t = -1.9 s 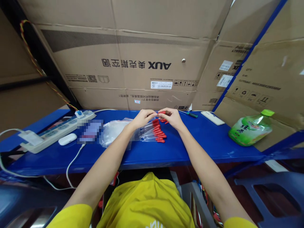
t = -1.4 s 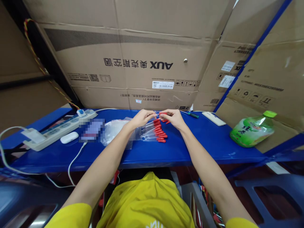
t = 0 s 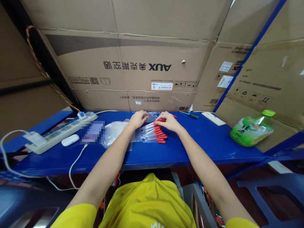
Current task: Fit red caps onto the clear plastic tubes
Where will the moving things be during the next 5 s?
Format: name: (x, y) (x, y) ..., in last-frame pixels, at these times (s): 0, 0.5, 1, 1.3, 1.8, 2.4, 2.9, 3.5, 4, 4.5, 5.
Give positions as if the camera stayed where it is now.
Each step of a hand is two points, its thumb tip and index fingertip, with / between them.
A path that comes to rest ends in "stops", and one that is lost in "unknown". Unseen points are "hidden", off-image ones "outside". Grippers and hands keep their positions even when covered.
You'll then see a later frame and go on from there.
clear plastic tube: hidden hidden hidden hidden (144, 113) (151, 110) (155, 113) stops
red cap: hidden hidden hidden (174, 117) (174, 117) (170, 111) (164, 113) (161, 112) (161, 113) (161, 115) (163, 114)
left hand: (149, 116)/(149, 117) (149, 122)/(149, 121) (149, 122)/(151, 122) (149, 122)/(149, 122) (144, 116)/(147, 116) (150, 110)/(149, 113) (155, 115)/(157, 117) (157, 115)/(156, 119) (157, 116)/(157, 120) (157, 117)/(158, 119) (155, 116)/(156, 119)
right hand: (155, 122)/(156, 123) (161, 114)/(161, 118) (171, 118)/(171, 118) (173, 118)/(173, 117) (172, 121)/(174, 120) (170, 113)/(171, 112) (161, 115)/(163, 114) (158, 115)/(161, 114) (158, 116)/(161, 115) (158, 118)/(160, 116) (162, 115)/(162, 113)

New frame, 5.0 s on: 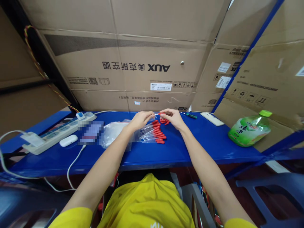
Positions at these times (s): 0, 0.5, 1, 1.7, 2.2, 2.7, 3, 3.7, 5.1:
clear plastic tube: (155, 114) (155, 115) (155, 114) (154, 113) (154, 113) (154, 114) (154, 114) (150, 122) (148, 124)
red cap: (161, 114) (161, 114) (161, 113) (161, 113) (161, 113) (161, 114) (161, 114) (158, 119) (155, 122)
left hand: (154, 116)/(155, 119) (155, 116)/(155, 119) (155, 116)/(154, 120) (154, 115)/(154, 115) (155, 115)/(155, 117) (156, 115)/(156, 118) (156, 115)/(156, 118) (150, 112)/(151, 116) (144, 123)/(148, 122)
right hand: (160, 116)/(160, 113) (160, 116)/(160, 114) (159, 116)/(159, 114) (159, 114)/(158, 113) (160, 115)/(159, 114) (159, 115)/(159, 114) (159, 116)/(159, 114) (157, 118)/(157, 118) (175, 119)/(172, 116)

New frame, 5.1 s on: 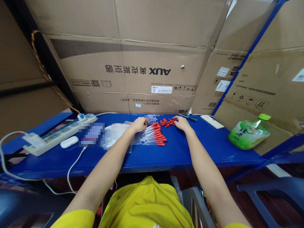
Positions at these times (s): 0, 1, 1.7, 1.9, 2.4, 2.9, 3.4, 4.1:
clear plastic tube: hidden (147, 116) (154, 114) stops
red cap: (174, 119) (173, 120) (164, 114) (161, 115) stops
left hand: (145, 126)/(149, 124) (147, 118)/(149, 118) (154, 116)/(155, 118) (156, 117)/(156, 119) stops
right hand: (175, 122)/(173, 118) (174, 123)/(174, 122) (163, 116)/(164, 115) (159, 118)/(160, 116) (160, 116)/(160, 115) stops

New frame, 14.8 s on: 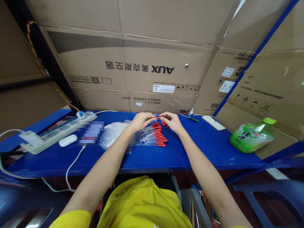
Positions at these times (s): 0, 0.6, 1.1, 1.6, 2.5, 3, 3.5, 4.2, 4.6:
clear plastic tube: (155, 118) (153, 118) (152, 120) (150, 125) (150, 127) (150, 127) hidden hidden hidden
red cap: (162, 117) (162, 117) (161, 118) (158, 123) (157, 125) (157, 125) hidden hidden hidden
clear plastic tube: hidden hidden hidden hidden (148, 117) (153, 116) (156, 116) stops
red cap: hidden hidden hidden hidden (165, 125) (168, 124) (168, 121) (162, 118) (161, 119)
left hand: (157, 120)/(157, 121) (151, 114)/(150, 118) (149, 117)/(149, 119) (147, 125)/(149, 125) (149, 120)/(150, 119) (154, 117)/(153, 120) (157, 119)/(155, 122) stops
right hand: (160, 118)/(160, 117) (161, 117)/(161, 116) (160, 119)/(159, 118) (157, 123)/(157, 123) (165, 123)/(170, 122) (166, 129)/(168, 124) (167, 122)/(167, 120) (160, 118)/(160, 117) (159, 119)/(160, 118)

